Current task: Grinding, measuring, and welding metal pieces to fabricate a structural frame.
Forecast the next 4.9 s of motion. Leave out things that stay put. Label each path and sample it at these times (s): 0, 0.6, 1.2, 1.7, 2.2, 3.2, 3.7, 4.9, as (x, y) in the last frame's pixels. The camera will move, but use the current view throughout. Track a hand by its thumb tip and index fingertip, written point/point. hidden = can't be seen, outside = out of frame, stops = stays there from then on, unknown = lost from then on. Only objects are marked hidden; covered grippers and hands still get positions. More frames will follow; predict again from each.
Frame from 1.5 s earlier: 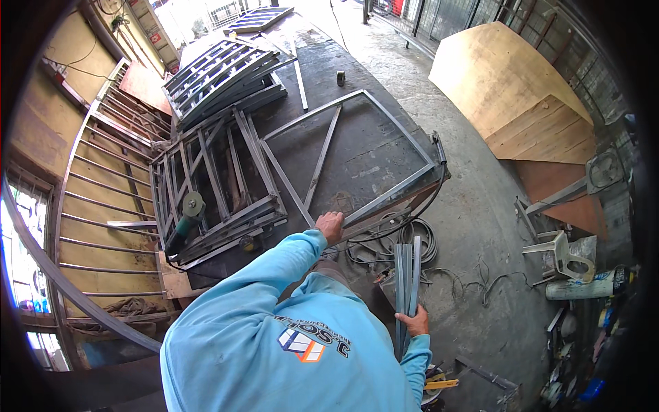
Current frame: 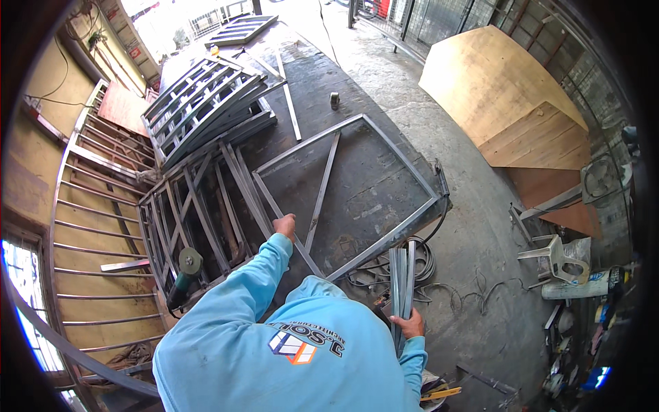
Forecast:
rectangular steel frame with diagonal brace: (345, 191) (350, 145) (361, 161) (338, 205) (337, 209) (342, 192) (338, 199) (339, 198)
bundle of short steel bars: (402, 294) (408, 295) (418, 314) (421, 321) (427, 310) (403, 288) (377, 195) (377, 173)
left hand: (294, 213)/(288, 219) (295, 88)/(301, 103) (349, 223)/(342, 212) (305, 271)/(304, 257) (301, 272)/(305, 265) (347, 272)/(348, 261) (337, 281)/(332, 275) (328, 288)/(332, 278)
right hand: (391, 317)/(402, 307) (396, 311)/(406, 304) (402, 324)/(410, 318) (408, 329)/(415, 323) (413, 328)/(421, 321) (397, 314)/(407, 304) (387, 222)/(398, 207) (405, 217)/(408, 213)

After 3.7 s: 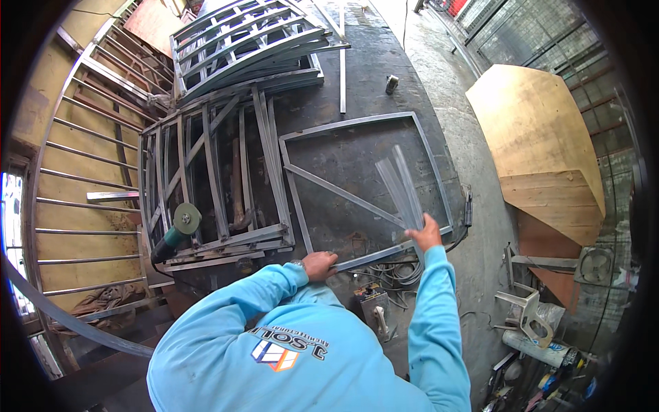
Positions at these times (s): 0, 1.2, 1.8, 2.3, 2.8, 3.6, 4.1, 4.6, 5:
bundle of short steel bars: (406, 201) (413, 176) stops
yellow and black tape measure: (247, 267) (247, 267) (247, 267) (247, 267) (247, 267) (302, 309) (276, 325) (262, 287) (293, 280)
small white marking chalk: (285, 249) (285, 249) (285, 249) (285, 249) (285, 249) (285, 249) (285, 249) (288, 261) (306, 280)
left hand: (335, 271)/(332, 263) (324, 275)/(331, 266) (348, 221)/(345, 209) (384, 180)/(385, 172) (312, 267)/(308, 264) (299, 285)/(310, 292) (281, 311)/(288, 316) (262, 272)/(272, 285) (297, 263)/(297, 271)
right hand: (405, 232)/(420, 220) (422, 231)/(426, 227) (366, 339)/(366, 340) (388, 327)/(387, 326) (402, 303)/(402, 301) (351, 305)/(352, 300) (292, 262)/(287, 252) (292, 262)/(293, 257) (309, 270)/(304, 268)

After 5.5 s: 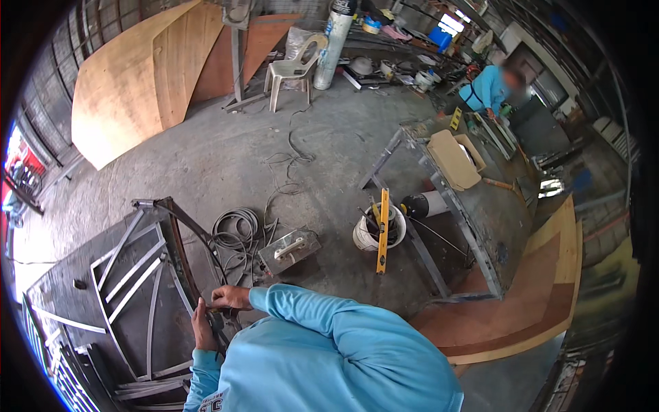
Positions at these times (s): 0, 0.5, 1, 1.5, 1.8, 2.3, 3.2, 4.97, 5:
yellow and black tape measure: (211, 311) (215, 301) (258, 285) (170, 248) (157, 257) (162, 255) (183, 260) (190, 264) (190, 264)
small white marking chalk: hidden hidden hidden hidden hidden hidden (167, 263) (192, 304) (191, 304)
left hand: (198, 300)/(210, 308) (204, 297)/(212, 300) (227, 332)/(228, 337) (218, 350)/(216, 352) (215, 344)/(210, 342) (186, 301)/(184, 300) (195, 285)/(192, 283) stops
right hand: (209, 307)/(213, 309) (208, 309)/(212, 304) (261, 293)/(253, 292) (178, 248)/(175, 250) (163, 251)/(161, 254) (165, 257)/(167, 258) (183, 267)/(182, 265) (206, 299)/(203, 296) (205, 299)/(201, 296)

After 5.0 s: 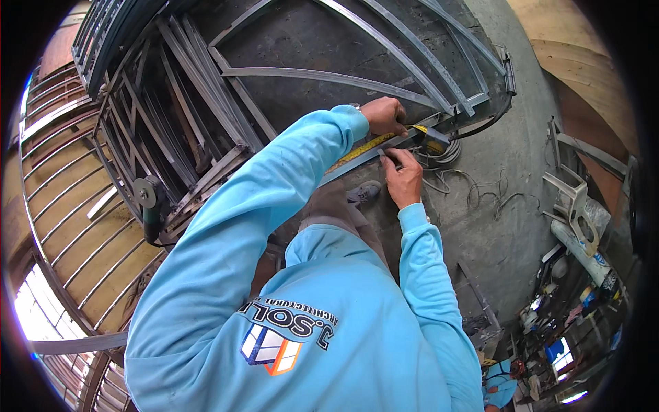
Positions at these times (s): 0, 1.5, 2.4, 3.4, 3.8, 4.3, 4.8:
yellow and black tape measure: (435, 142) (436, 142) (436, 142) (435, 141) (436, 141) (433, 131) (426, 123)
small white marking chalk: (382, 153) (378, 150) (378, 150) (424, 133) (443, 126) (434, 115) (420, 112)
right hand: (385, 159)/(388, 151) (381, 154)/(382, 147) (382, 156)/(381, 147) (403, 183)/(402, 180) (444, 137)/(442, 128) (422, 127)/(428, 118) (416, 126)/(420, 120)

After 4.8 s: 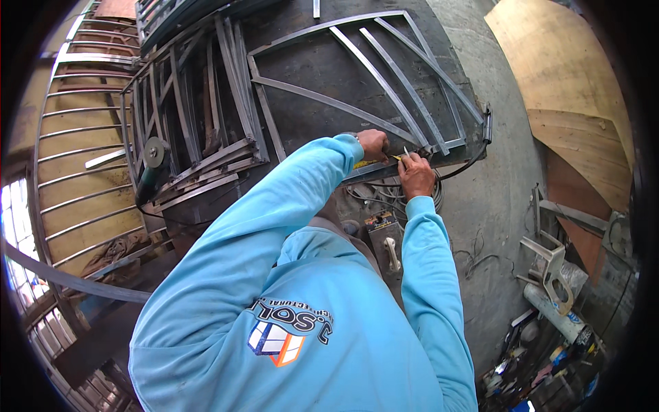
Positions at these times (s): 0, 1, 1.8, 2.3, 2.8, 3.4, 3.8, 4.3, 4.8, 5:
yellow and black tape measure: (410, 163) (364, 30) (355, 23) (355, 29) (332, 32) (328, 33) (323, 36) (355, 31) (360, 33) (345, 30)
small white marking chalk: (406, 151) (355, 28) (350, 18) (337, 6) hidden hidden hidden outside (367, 25) (383, 28)
left hand: (386, 163)/(383, 153) (317, 44)/(324, 46) (329, 36)/(336, 39) (329, 37)/(335, 39) (329, 36)/(334, 38) (329, 35)/(334, 39) (329, 37)/(334, 40) (327, 37)/(333, 40) (329, 39)/(335, 42) (334, 40)/(337, 44)
right hand: (401, 163)/(405, 159) (365, 38)/(368, 38) (362, 29)/(365, 29) (347, 20)/(348, 16) (320, 32)/(324, 34) (319, 33)/(322, 35) (318, 34)/(320, 34) (346, 6)/(344, 3) (381, 33)/(380, 28) (390, 42)/(391, 37)

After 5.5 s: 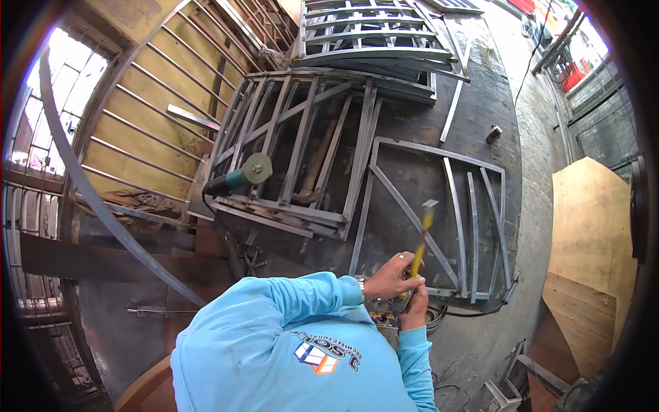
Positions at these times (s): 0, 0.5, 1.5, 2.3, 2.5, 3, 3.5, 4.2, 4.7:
single short steel bar: (459, 225) (459, 225) (459, 225) (433, 233) (400, 252) (395, 261) (387, 256) (393, 236) (404, 217)
yellow and black tape measure: (408, 288) (355, 290) (341, 165) (337, 178) stops
small white marking chalk: (431, 231) (366, 276) hidden hidden (327, 244) (327, 244) hidden hidden hidden
left hand: (420, 282)/(417, 266) (357, 290)/(359, 278) (344, 171)/(343, 164) (340, 265)/(341, 255) (356, 275)/(358, 265) (383, 259)/(377, 248) (394, 244)/(380, 232) (401, 236)/(392, 232) (409, 221)/(405, 205)
right hand: (419, 273)/(410, 268) (375, 273)/(373, 269) (403, 294)/(403, 293) (425, 282)/(431, 281) (400, 306)/(406, 301) (390, 317)/(392, 313) (391, 288)/(395, 290) (424, 250)/(426, 239) (425, 249)/(428, 236)

